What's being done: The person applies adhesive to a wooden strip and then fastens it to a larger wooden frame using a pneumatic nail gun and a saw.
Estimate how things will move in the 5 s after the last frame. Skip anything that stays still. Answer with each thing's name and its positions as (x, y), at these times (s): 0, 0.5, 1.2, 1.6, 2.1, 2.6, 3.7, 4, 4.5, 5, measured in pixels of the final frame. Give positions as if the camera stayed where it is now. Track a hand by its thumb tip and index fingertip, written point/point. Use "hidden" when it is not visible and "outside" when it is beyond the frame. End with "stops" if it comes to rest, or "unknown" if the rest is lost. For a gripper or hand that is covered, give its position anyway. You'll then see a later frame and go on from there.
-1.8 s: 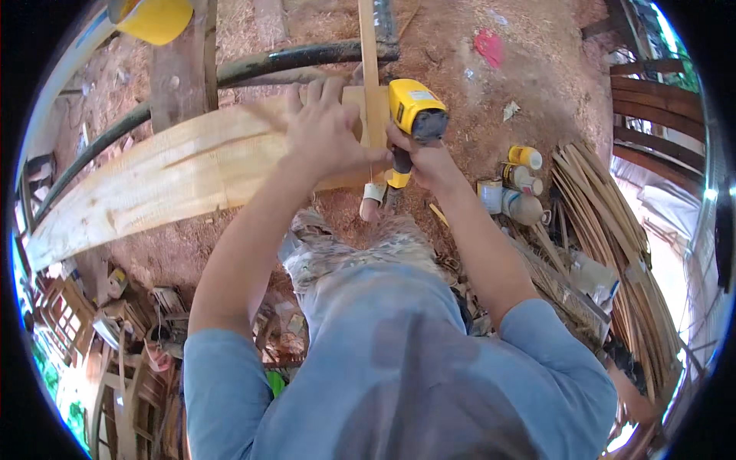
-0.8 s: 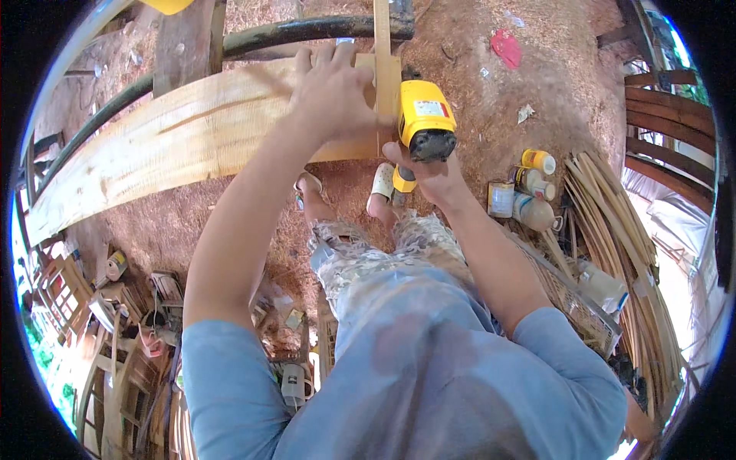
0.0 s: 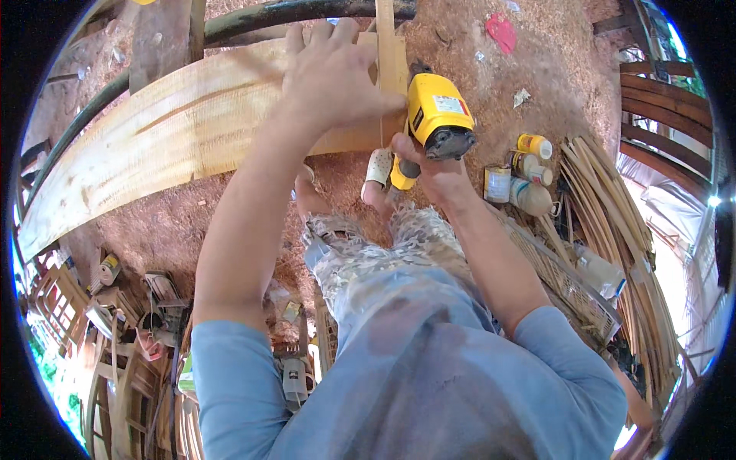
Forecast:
yellow pneumatic nail gun: (437, 117) (585, 186) (470, 194) (471, 195) (462, 206) (452, 215) (453, 223) (453, 227) (481, 230) (580, 83)
thin wooden strip: (385, 29) (392, 29) (389, 20) (389, 17) (395, 16) (384, 12) (393, 16) (399, 17) (402, 6) outside
orange air hose: hidden (475, 69) (477, 76) (473, 69) (478, 68) (479, 64) (486, 67) (493, 72) (517, 97) (441, 36)
left hand: (391, 93)/(375, 43) (402, 102)/(386, 58) (401, 92)/(381, 54) (399, 83)/(378, 48) (410, 92)/(388, 55) (401, 91)/(374, 45) (403, 100)/(381, 59) (409, 103)/(381, 59) (412, 107)/(385, 65) (413, 95)/(372, 59)
right hand: (397, 140)/(404, 117) (528, 206)/(537, 165) (479, 217)/(466, 160) (479, 220)/(465, 163) (470, 231)/(455, 170) (464, 243)/(450, 168) (466, 243)/(456, 183) (462, 249)/(457, 188) (499, 254)/(485, 189) (562, 138)/(551, 93)

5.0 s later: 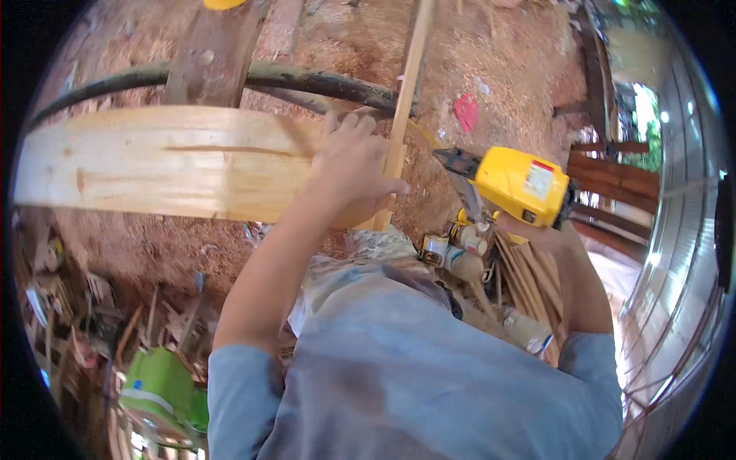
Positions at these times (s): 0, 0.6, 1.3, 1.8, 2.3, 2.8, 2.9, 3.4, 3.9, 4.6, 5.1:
yellow pneumatic nail gun: (517, 186) (456, 122) (454, 128) (454, 126) (450, 123) (454, 116) (452, 116) (452, 115) (447, 116) (460, 154) (462, 155)
thin wooden strip: (407, 92) (402, 103) (402, 103) (404, 104) (403, 98) (404, 101) (404, 101) (403, 102) (402, 101) (399, 110) (399, 114)
orange air hose: (428, 138) (506, 186) (504, 185) (510, 187) (510, 181) (512, 176) (511, 175) (510, 174) (511, 177) hidden hidden
left hand: (397, 180)/(373, 143) (388, 159)/(365, 147) (387, 159)/(371, 149) (386, 160)/(371, 151) (390, 163)/(373, 150) (387, 162)/(373, 151) (387, 162)/(373, 150) (389, 163)/(373, 150) (386, 165)/(368, 151) (375, 194)/(340, 187) (378, 194)/(345, 182)
right hand: (496, 223)/(495, 191) (470, 159)/(460, 142) (466, 161)/(454, 150) (470, 164)/(451, 148) (472, 160)/(453, 149) (477, 153)/(456, 144) (477, 153)/(455, 143) (478, 151)/(456, 143) (474, 151)/(460, 145) (472, 189)/(463, 167) (466, 191)/(451, 159)

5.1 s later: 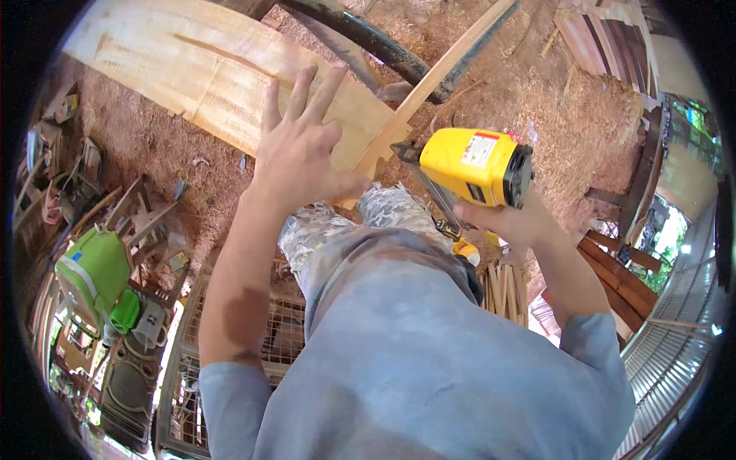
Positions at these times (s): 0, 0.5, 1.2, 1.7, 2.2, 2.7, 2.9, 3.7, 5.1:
yellow pneumatic nail gun: (470, 170) (467, 152) (467, 157) (473, 160) (475, 150) (465, 139) (463, 170) (458, 162) (459, 186)
thin wooden strip: (419, 94) (422, 101) (439, 93) (435, 109) (439, 100) (434, 88) (435, 87) (437, 91) (444, 100)
left hand: (356, 171)/(327, 142) (355, 169)/(334, 145) (414, 118)/(363, 94) (416, 131)/(377, 99) (418, 123)/(378, 94) (410, 119)/(369, 85) (406, 115)/(367, 85) (416, 115)/(372, 82) (419, 121)/(383, 85)
right hand: (457, 212)/(457, 170) (465, 201)/(457, 167) (462, 195)/(456, 162) (469, 199)/(461, 165) (473, 191)/(462, 160) (471, 185)/(462, 163) (461, 208)/(457, 183) (457, 208)/(453, 187) (450, 227)/(450, 186)

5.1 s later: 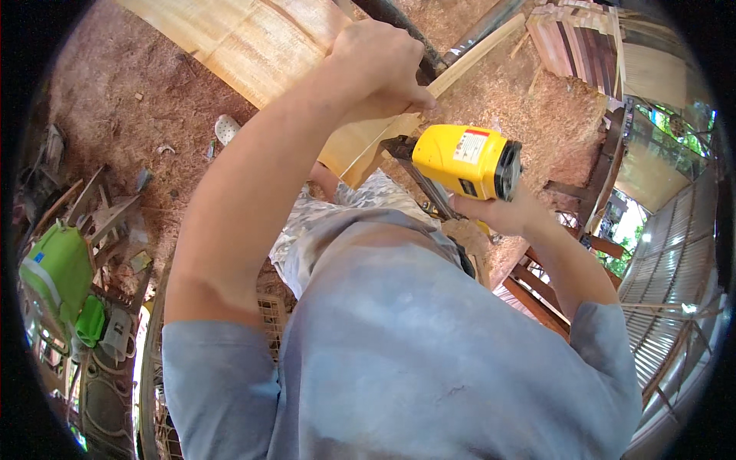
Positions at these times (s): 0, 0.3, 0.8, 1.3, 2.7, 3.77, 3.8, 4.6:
yellow pneumatic nail gun: (461, 164) (452, 182) (449, 174) (447, 168) (476, 140) outside outside outside
thin wooden strip: (437, 87) (436, 86) (437, 88) (437, 91) (422, 76) stops
orange air hose: hidden hidden hidden hidden (458, 149) (528, 51) (524, 47) (516, 43)
left hand: (425, 101)/(390, 65) (426, 104)/(390, 68) (425, 103)/(390, 68) (425, 105)/(395, 68) (384, 106)/(346, 68) (265, 150)/(238, 150) (266, 147)/(240, 146) (261, 129)/(246, 159)
right hand: (454, 202)/(450, 165) (448, 221)/(443, 184) (448, 212)/(440, 175) (446, 204)/(437, 173) (486, 156)/(486, 138) outside outside outside

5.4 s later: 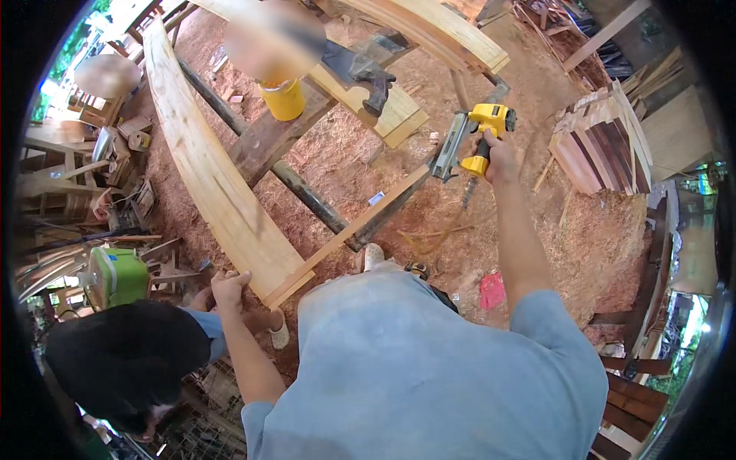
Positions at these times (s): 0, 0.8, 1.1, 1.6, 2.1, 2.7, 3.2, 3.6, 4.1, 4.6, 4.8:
yellow pneumatic nail gun: (483, 129) (405, 163) (387, 172) (384, 187) (367, 209) stops
orange air hose: (443, 236) (422, 232) (432, 224) (449, 215) (440, 190) (420, 175) (411, 210) (406, 207) (404, 185) (399, 186) (434, 197)
left hand: (248, 270)/(232, 274) (243, 277)/(243, 287) (245, 280)/(246, 286) (243, 284)/(243, 290) (245, 281)/(244, 282) (254, 271)/(244, 276) (254, 268)/(246, 272) (256, 270)/(250, 275) (259, 266)/(253, 269) (265, 267)/(257, 268) (256, 261)/(242, 252)
right hand: (485, 125)/(480, 128) (396, 136)/(395, 136) (385, 161)/(389, 160) (390, 177)/(394, 177) (424, 152)/(424, 156) (430, 183)/(437, 183) (419, 223)/(426, 229) (419, 217)/(427, 216) (425, 200)/(430, 187) (418, 206)/(426, 193) (405, 190)/(410, 183)

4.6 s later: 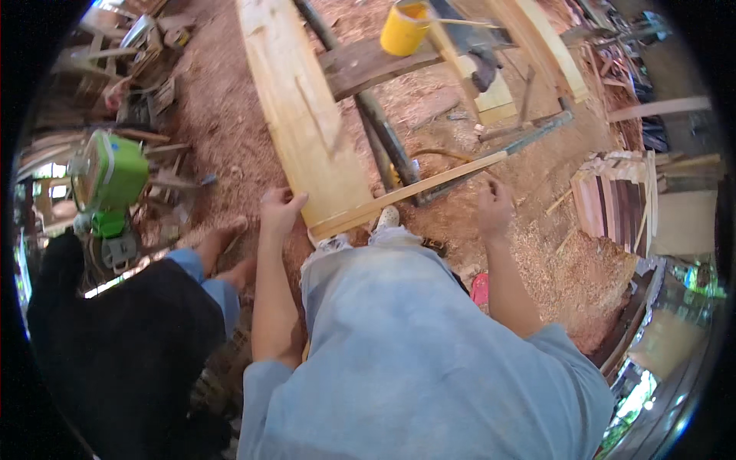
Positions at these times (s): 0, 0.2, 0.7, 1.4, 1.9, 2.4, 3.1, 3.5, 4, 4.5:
hand saw with dark handle: (469, 41) (469, 41) (444, 21) (571, 158) (428, 270) (424, 294) (424, 318) (419, 289) (424, 286) (420, 282)
orange air hose: (469, 160) (502, 182) stops
left hand: (304, 196)/(291, 195) (295, 187)/(279, 173) (301, 179)/(292, 177) (293, 177)/(290, 173) (330, 155)/(310, 136) (331, 165)/(299, 129) (329, 188)/(305, 135) (333, 181)/(306, 131) unknown
right hand: (480, 184)/(489, 175) (479, 165)/(482, 161) (464, 71)/(466, 77) (530, 238)/(525, 235) (438, 338)/(450, 311) (430, 336)/(442, 305) (432, 343)/(445, 315) (422, 321)/(433, 291) (424, 314)/(436, 285) (421, 314)/(432, 285)

